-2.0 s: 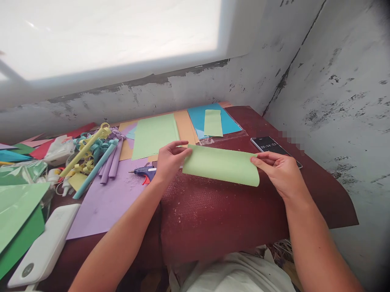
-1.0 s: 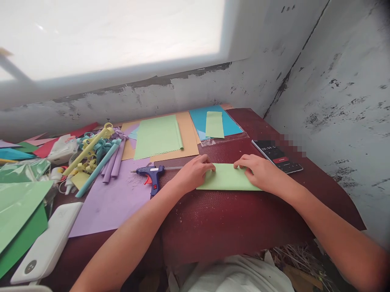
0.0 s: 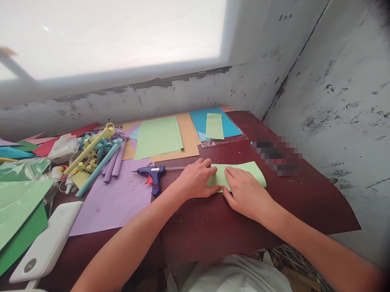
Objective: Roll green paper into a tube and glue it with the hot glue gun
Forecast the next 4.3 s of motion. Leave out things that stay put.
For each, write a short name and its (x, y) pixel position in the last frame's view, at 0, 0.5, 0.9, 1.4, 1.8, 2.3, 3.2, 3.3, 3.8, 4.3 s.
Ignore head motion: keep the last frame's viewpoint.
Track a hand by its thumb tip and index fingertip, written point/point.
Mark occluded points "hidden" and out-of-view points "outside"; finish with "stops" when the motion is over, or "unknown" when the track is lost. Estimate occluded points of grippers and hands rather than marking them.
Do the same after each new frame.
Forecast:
left hand: (221, 187)/(213, 177) (220, 184)/(217, 175) (214, 184)/(218, 175) (211, 192)/(219, 175) (218, 191)/(218, 176) (213, 193)/(219, 174) (201, 191)/(219, 177) (200, 191)/(219, 177) (198, 191)/(218, 177) (221, 194)/(218, 177)
right hand: (225, 184)/(224, 181) (224, 184)/(219, 174) (222, 188)/(219, 174) (227, 189)/(219, 175) (228, 188)/(218, 174) (236, 190)/(220, 175) (254, 194)/(222, 178) (255, 194)/(222, 179) (275, 196)/(230, 181) (271, 195)/(229, 182)

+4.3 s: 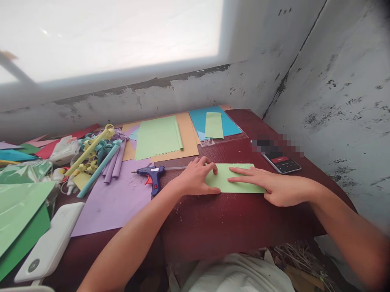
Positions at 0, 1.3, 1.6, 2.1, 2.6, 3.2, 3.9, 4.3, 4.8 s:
light green paper sheet: (230, 178) (229, 178) (231, 178) (237, 165) (220, 173) (203, 151) (209, 138) (205, 141) (203, 149)
left hand: (220, 193)/(217, 176) (220, 195)/(216, 179) (222, 194)/(216, 179) (219, 170)/(218, 178) (211, 161)/(209, 171) (192, 144)/(196, 146) (199, 151)/(200, 156) (197, 150)/(197, 145) (194, 144)/(195, 149)
right hand: (271, 194)/(229, 181) (252, 179)/(246, 174) (253, 191)/(246, 187) (257, 157)/(257, 158) (222, 138)/(227, 142) (212, 140)/(208, 140) (212, 147)/(209, 146) (220, 133)/(209, 136) (212, 141)/(210, 144)

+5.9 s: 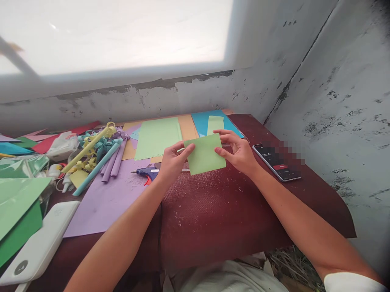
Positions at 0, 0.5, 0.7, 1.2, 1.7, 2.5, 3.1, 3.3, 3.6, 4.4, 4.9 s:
light green paper sheet: (205, 154) (216, 161) (218, 166) (221, 158) (224, 155) (214, 145) (210, 149) (210, 149) (209, 149) (208, 153) (208, 153)
left hand: (196, 146)/(199, 144) (210, 161)/(208, 169) (210, 160)/(210, 169) (207, 167)/(218, 154) (213, 164)/(216, 164) (200, 148)/(198, 151) (198, 148)/(191, 148) (199, 149)/(195, 146) (199, 150)/(197, 150) (193, 145)/(192, 146) (194, 144)/(193, 145)
right hand: (215, 149)/(214, 140) (228, 135)/(227, 135) (227, 135)/(226, 135) (230, 132)/(230, 130) (229, 133)/(229, 132) (226, 136)/(226, 134) (223, 140)/(222, 139) (223, 139)/(222, 139) (225, 136)/(222, 139) (221, 139)/(217, 138) (221, 139)/(217, 139)

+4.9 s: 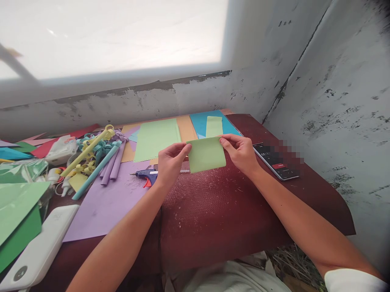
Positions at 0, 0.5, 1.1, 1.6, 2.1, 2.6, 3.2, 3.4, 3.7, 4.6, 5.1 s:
light green paper sheet: (207, 154) (206, 154) (207, 160) (205, 162) (207, 174) (212, 158) (212, 156) (211, 155) (212, 155) (212, 151) (211, 151)
left hand: (192, 145)/(192, 146) (191, 146)/(191, 146) (193, 148)/(193, 149) (195, 149)/(197, 152) (205, 162)/(201, 171) (202, 156)/(196, 151) (196, 149)/(192, 147) (195, 148)/(192, 145) (197, 149)/(199, 153) (200, 151)/(200, 156) (203, 154)/(205, 160)
right hand: (219, 139)/(215, 139) (219, 139)/(215, 140) (219, 144)/(219, 152) (213, 148)/(212, 153) (209, 159)/(208, 165) (216, 144)/(214, 148) (218, 141)/(215, 144) (218, 141)/(214, 144) (219, 140)/(215, 143) (221, 138)/(217, 140) (220, 138)/(217, 140)

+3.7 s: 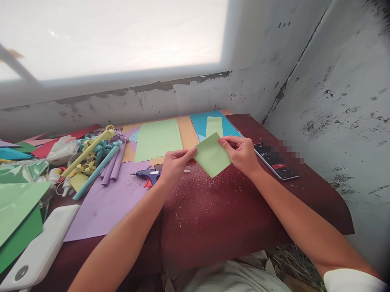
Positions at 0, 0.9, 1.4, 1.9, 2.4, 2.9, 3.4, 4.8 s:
light green paper sheet: (212, 155) (212, 152) (212, 151) (211, 150) (212, 147) (212, 146) (213, 145) (206, 153)
left hand: (197, 149)/(199, 153) (201, 151)/(201, 156) (204, 154)/(205, 160) (208, 157)/(208, 165) (209, 158)/(207, 167) (211, 162)/(208, 169) (211, 164)/(207, 170) (194, 149)/(191, 149)
right hand: (219, 141)/(215, 143) (221, 138)/(218, 140) (220, 138)/(217, 140) (222, 137)/(218, 139) (223, 135)/(219, 137) (224, 135)/(220, 136) (227, 134)/(221, 135) (217, 140)/(214, 143)

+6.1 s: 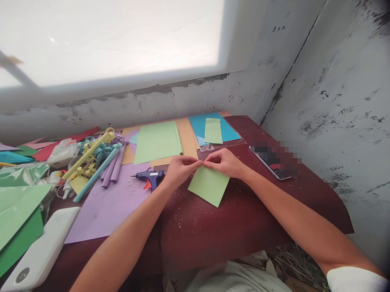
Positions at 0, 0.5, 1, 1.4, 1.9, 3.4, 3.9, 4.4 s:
light green paper sheet: (210, 183) (207, 174) (203, 170) (201, 169) (200, 172) (206, 177) (208, 184) (208, 189)
left hand: (204, 163)/(204, 166) (201, 158)/(200, 159) (199, 156)/(200, 162) (197, 154)/(197, 163) (198, 153)/(200, 160) (200, 158)/(202, 161) (204, 164)/(202, 166) (203, 169)/(194, 168)
right hand: (202, 165)/(202, 169) (205, 158)/(206, 164) (206, 155)/(207, 162) (206, 152)/(208, 163) (206, 156)/(207, 164) (206, 161)/(207, 163) (203, 164)/(203, 167) (200, 168)/(203, 172)

